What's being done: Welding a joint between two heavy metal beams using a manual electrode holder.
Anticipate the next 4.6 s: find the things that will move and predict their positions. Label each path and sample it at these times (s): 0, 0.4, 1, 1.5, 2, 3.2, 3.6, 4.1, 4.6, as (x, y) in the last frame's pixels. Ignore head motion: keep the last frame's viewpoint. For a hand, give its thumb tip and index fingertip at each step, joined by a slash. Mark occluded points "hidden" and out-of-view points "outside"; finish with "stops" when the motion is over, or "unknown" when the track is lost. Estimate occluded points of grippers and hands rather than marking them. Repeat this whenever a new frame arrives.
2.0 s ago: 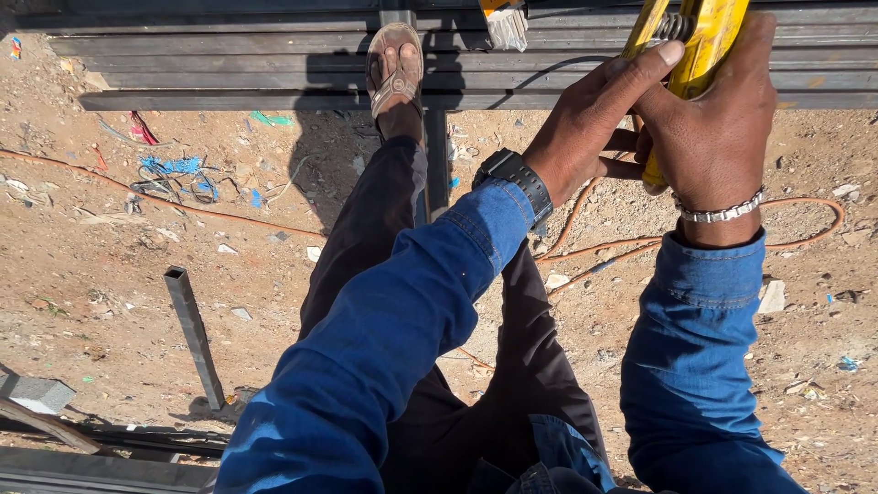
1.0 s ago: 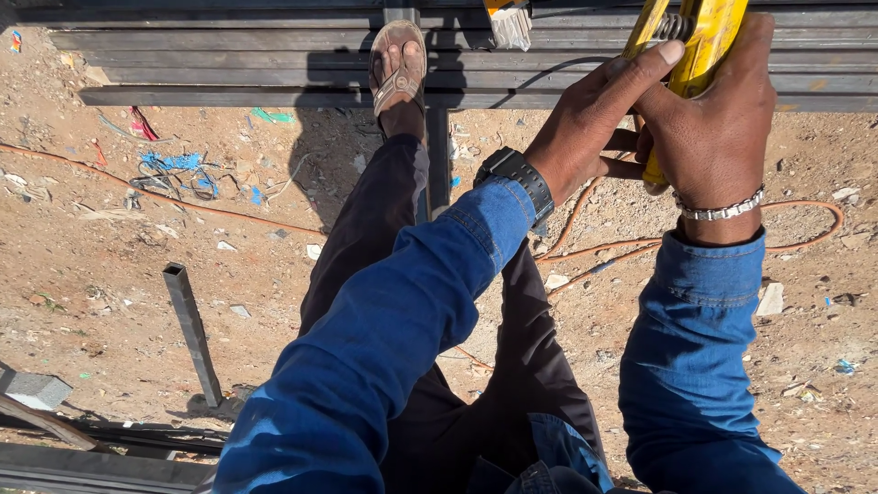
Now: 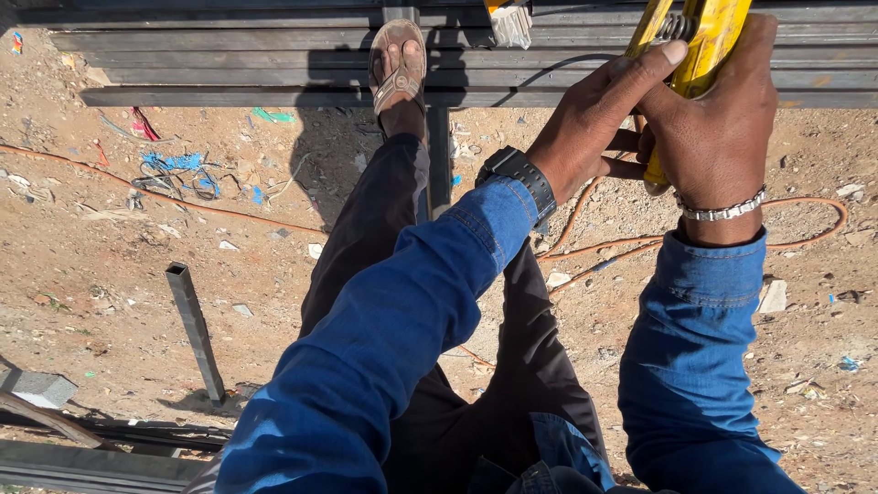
left hand: (670, 58)/(666, 75) (664, 62)/(661, 70) (665, 61)/(660, 77) (661, 63)/(657, 70) (659, 65)/(657, 78) (656, 64)/(654, 70) (659, 61)/(654, 77) (655, 67)/(664, 81) (666, 55)/(676, 68)
right hand: (646, 77)/(709, 46) (643, 81)/(707, 42) (646, 80)/(704, 41) (638, 79)/(702, 44) (644, 84)/(701, 43) (644, 84)/(695, 51) (641, 81)/(696, 44) stops

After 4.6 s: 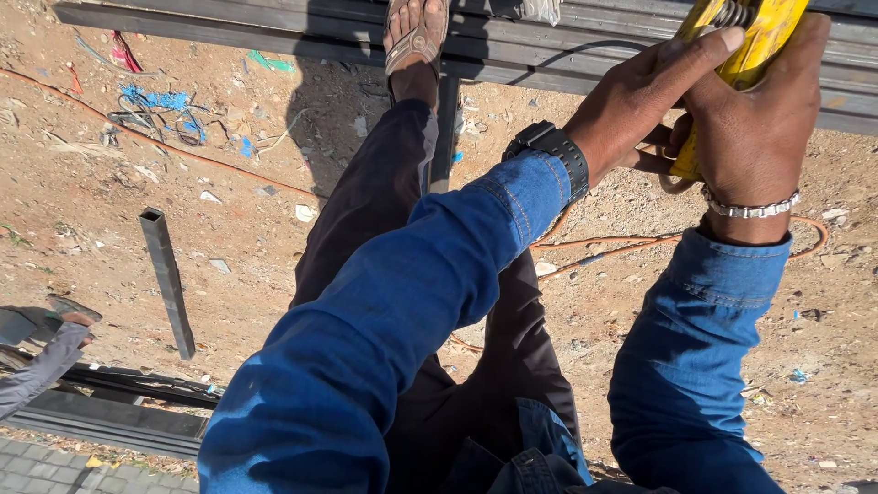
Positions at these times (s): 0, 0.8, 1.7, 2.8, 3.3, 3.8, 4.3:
yellow electrode holder: (753, 34) (752, 36) (745, 32) (691, 296) (633, 274) (665, 273) (815, 295)
thin grey welding rod: hidden hidden hidden hidden outside (781, 166) outside
left hand: (730, 46)/(725, 63) (723, 52)/(713, 61) (715, 51)/(701, 57) (507, 25)/(519, 15) (575, 79)/(584, 74) (761, 181)/(781, 161) outside
right hand: (698, 74)/(754, 34) (697, 78)/(753, 35) (692, 75)/(746, 33) (675, 308)/(666, 290) (615, 291)/(612, 276) (657, 274)/(658, 257) (769, 328)/(757, 280)

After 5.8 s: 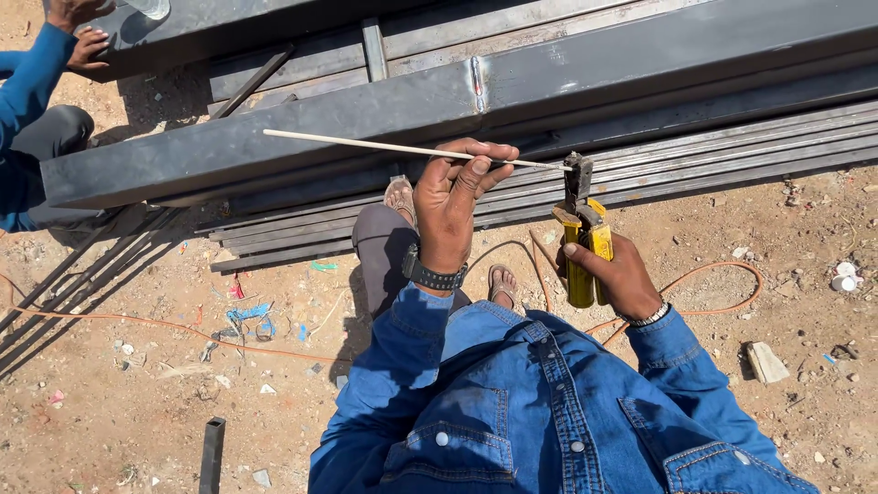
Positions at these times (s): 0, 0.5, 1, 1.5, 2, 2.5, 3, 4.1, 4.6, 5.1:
yellow electrode holder: (584, 236) (600, 253) (629, 259) (610, 272) (565, 209) (555, 201) (553, 199) (553, 203) (556, 204) (575, 202)
thin grey welding rod: (417, 150) (454, 176) (495, 170) (517, 167) (535, 122) (528, 128) (531, 128) (530, 132) (530, 132) (560, 128)
left hand: (480, 162)/(487, 147) (447, 191)/(431, 161) (443, 173)/(408, 185) (458, 169)/(427, 137) (541, 223)/(575, 231) (541, 219)/(564, 218) (540, 216)/(564, 216) (543, 223)/(566, 223) stops
right hand: (568, 250)/(566, 252) (601, 270)/(592, 233) (648, 273)/(609, 264) (599, 296)/(600, 261) (530, 229)/(560, 196) (525, 223)/(551, 194) (521, 217)/(550, 193) (520, 226)/(552, 192) (516, 230)/(551, 190) (554, 225)/(580, 207)

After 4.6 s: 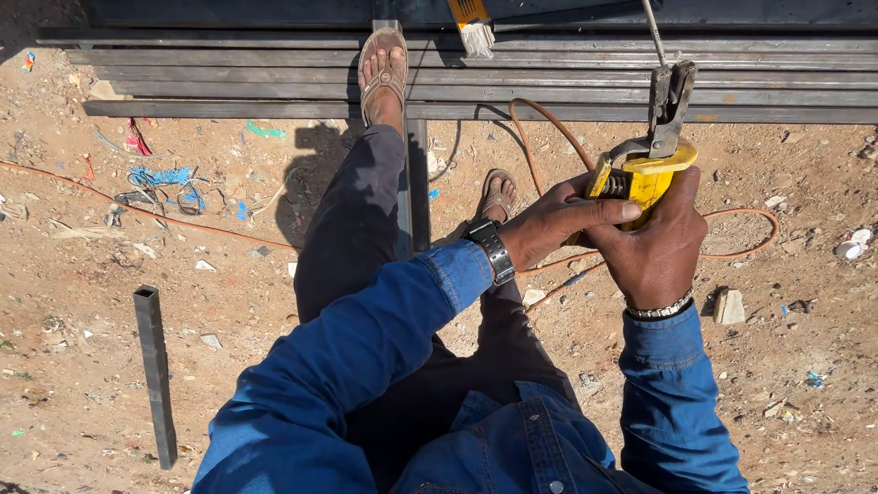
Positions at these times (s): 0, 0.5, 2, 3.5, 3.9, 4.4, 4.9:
yellow electrode holder: (646, 176) (672, 174) (648, 179) stops
thin grey welding rod: (654, 30) (705, 34) (656, 39) (659, 43) stops
right hand: (577, 204)/(655, 157) (627, 199)/(667, 175) (580, 196)/(655, 161) stops

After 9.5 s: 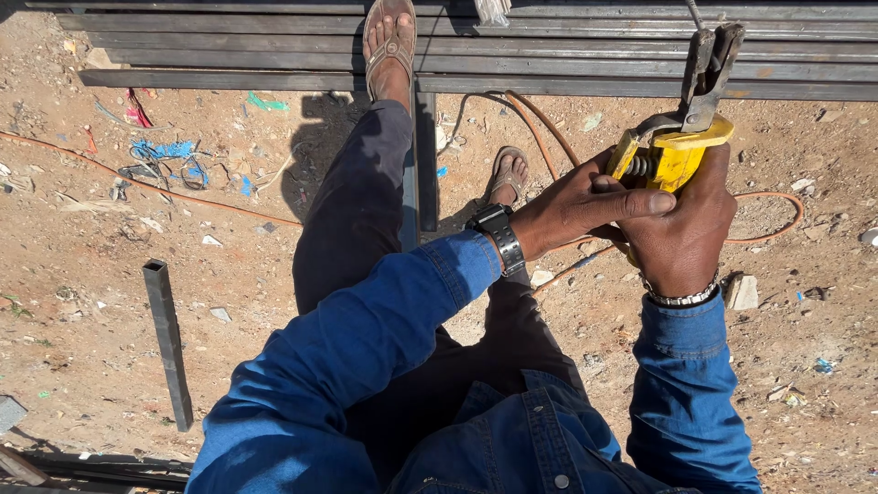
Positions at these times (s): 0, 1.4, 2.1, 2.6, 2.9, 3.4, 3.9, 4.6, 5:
left hand: (654, 206)/(661, 171) (654, 206)/(660, 163) (661, 204)/(659, 162) (661, 203)/(656, 158) (660, 202)/(653, 160) (659, 202)/(653, 162) (660, 204)/(655, 162) (657, 200)/(649, 155) (661, 203)/(654, 165)

